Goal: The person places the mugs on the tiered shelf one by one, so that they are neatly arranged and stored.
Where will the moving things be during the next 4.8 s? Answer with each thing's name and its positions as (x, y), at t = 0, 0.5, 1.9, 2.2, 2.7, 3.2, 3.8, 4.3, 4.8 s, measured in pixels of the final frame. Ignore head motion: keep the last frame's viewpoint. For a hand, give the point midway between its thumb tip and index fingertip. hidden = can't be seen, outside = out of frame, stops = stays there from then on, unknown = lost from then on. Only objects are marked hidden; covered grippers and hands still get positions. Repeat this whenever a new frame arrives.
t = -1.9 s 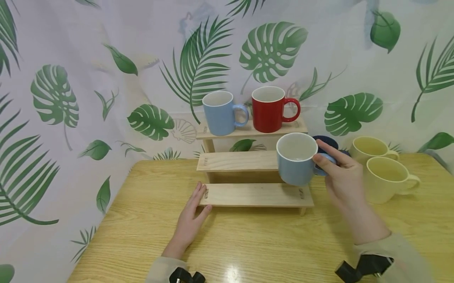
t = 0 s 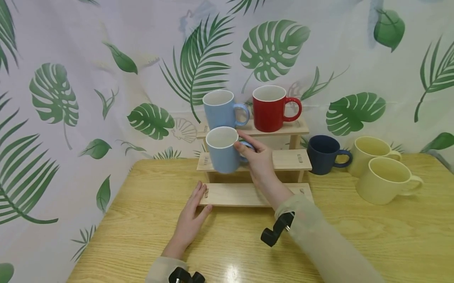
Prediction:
right hand: (243, 137) (241, 136) (262, 144) (273, 150) (302, 158) (323, 161) (350, 160) (380, 159) (396, 164)

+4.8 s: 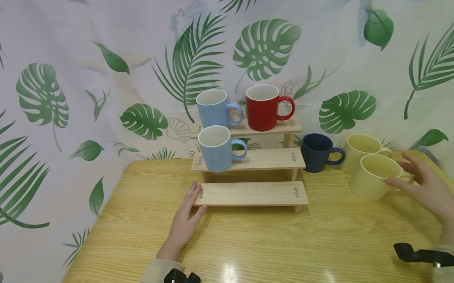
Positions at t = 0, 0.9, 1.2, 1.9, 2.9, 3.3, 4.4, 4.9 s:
yellow mug: (376, 177) (374, 178) (374, 179) (373, 179) (370, 175) (364, 168) (333, 161) (301, 157)
right hand: (387, 161) (383, 166) (382, 167) (384, 166) (384, 161) (380, 156) (354, 149) (321, 144)

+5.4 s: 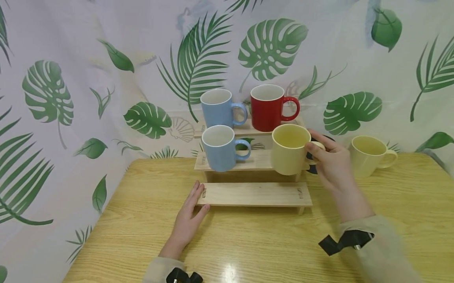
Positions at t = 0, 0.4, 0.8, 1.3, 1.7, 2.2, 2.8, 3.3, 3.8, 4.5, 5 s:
yellow mug: (290, 149) (281, 145) (273, 146) stops
right hand: (308, 137) (298, 133) (290, 132) (287, 132) (288, 133) (291, 142) (319, 147) (328, 144) stops

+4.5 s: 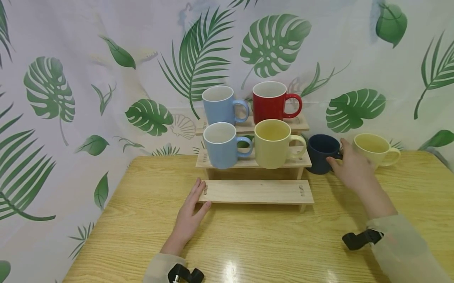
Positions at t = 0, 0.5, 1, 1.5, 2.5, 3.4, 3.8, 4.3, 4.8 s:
dark blue mug: (323, 154) (323, 154) (322, 154) (322, 154) (325, 167) (331, 177) (338, 171) (338, 173) (328, 179)
right hand: (332, 146) (330, 143) (327, 143) (327, 142) (332, 154) (341, 161) (348, 158) (352, 157) (341, 162)

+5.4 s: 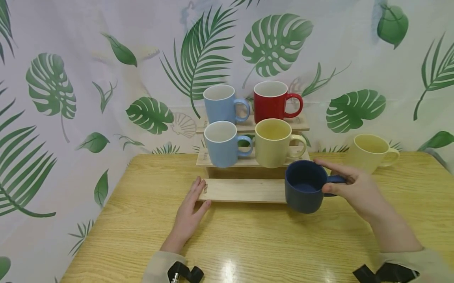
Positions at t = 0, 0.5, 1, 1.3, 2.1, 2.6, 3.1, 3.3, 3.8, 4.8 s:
dark blue mug: (306, 186) (287, 188) (269, 191) (251, 191) (228, 185) (224, 183) stops
right hand: (318, 169) (301, 172) (283, 176) (266, 176) (243, 171) (239, 170) (239, 170) (238, 170) (243, 171) (283, 179)

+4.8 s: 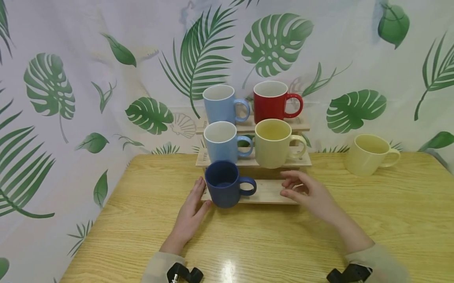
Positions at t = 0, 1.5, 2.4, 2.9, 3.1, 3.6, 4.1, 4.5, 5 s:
yellow mug: (367, 155) (367, 155) (367, 155) (367, 155) (368, 154) (368, 155) (369, 156) (369, 158) (361, 164)
right hand: (283, 179) (369, 149) (379, 143) (379, 144) (378, 144) (374, 146) (374, 147) (375, 148) (368, 154)

